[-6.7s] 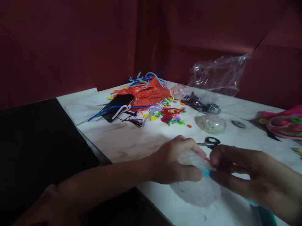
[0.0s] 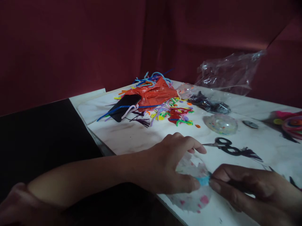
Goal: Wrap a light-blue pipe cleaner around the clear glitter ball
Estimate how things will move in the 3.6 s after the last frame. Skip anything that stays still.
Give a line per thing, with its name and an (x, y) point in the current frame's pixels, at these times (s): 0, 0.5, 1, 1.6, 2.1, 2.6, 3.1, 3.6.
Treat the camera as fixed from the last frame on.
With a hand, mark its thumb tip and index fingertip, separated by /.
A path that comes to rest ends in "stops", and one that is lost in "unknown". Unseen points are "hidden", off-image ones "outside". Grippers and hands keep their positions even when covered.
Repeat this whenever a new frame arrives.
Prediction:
clear glitter ball with pink spots: (189, 182) (187, 181) (187, 180) (178, 176) (174, 173) (172, 173) (172, 171) (170, 171)
light-blue pipe cleaner: (203, 180) (201, 181) (199, 177) (189, 171) (186, 168) (187, 167) (190, 166) (185, 164)
left hand: (205, 193)/(207, 155) (207, 180)/(201, 149) (203, 191)/(206, 162) (188, 183)/(191, 148) (184, 177)/(186, 148) (186, 176)/(190, 147) (189, 175)/(192, 144) (183, 171)/(187, 139)

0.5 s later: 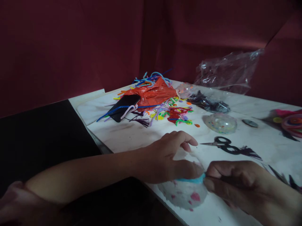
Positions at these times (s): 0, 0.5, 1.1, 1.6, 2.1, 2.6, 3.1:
clear glitter ball with pink spots: (184, 180) (184, 178) (175, 174) (171, 171) (170, 171) (169, 170) (168, 169)
light-blue pipe cleaner: (199, 180) (196, 175) (186, 170) (183, 166) (184, 166) (188, 164) (182, 163)
left hand: (203, 178)/(198, 148) (199, 189)/(202, 160) (184, 181)/(188, 147) (180, 175)/(184, 146) (183, 174)/(187, 146) (185, 173)/(189, 143) (180, 169)/(184, 138)
right hand: (204, 180)/(220, 192) (194, 181)/(206, 193) (194, 169)/(201, 188) unknown

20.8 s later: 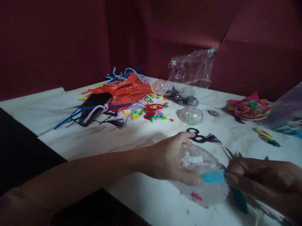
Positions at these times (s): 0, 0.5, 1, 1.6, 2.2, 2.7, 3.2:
clear glitter ball with pink spots: (201, 176) (199, 175) (199, 178) (200, 180) (195, 179) stops
light-blue pipe cleaner: (212, 177) (210, 173) (209, 182) (201, 179) (198, 179) (195, 179) (189, 181)
left hand: (205, 194)/(192, 134) (205, 192)/(192, 134) (203, 201)/(199, 138) (209, 167)/(194, 134) (217, 196)/(195, 132) (226, 175)/(194, 132) (217, 195)/(196, 134)
right hand: (208, 165)/(227, 181) (204, 160)/(226, 176) (221, 175)/(221, 177) (220, 175)/(224, 180) (213, 177)/(219, 183) (214, 181)/(227, 185) (209, 181)/(230, 186)

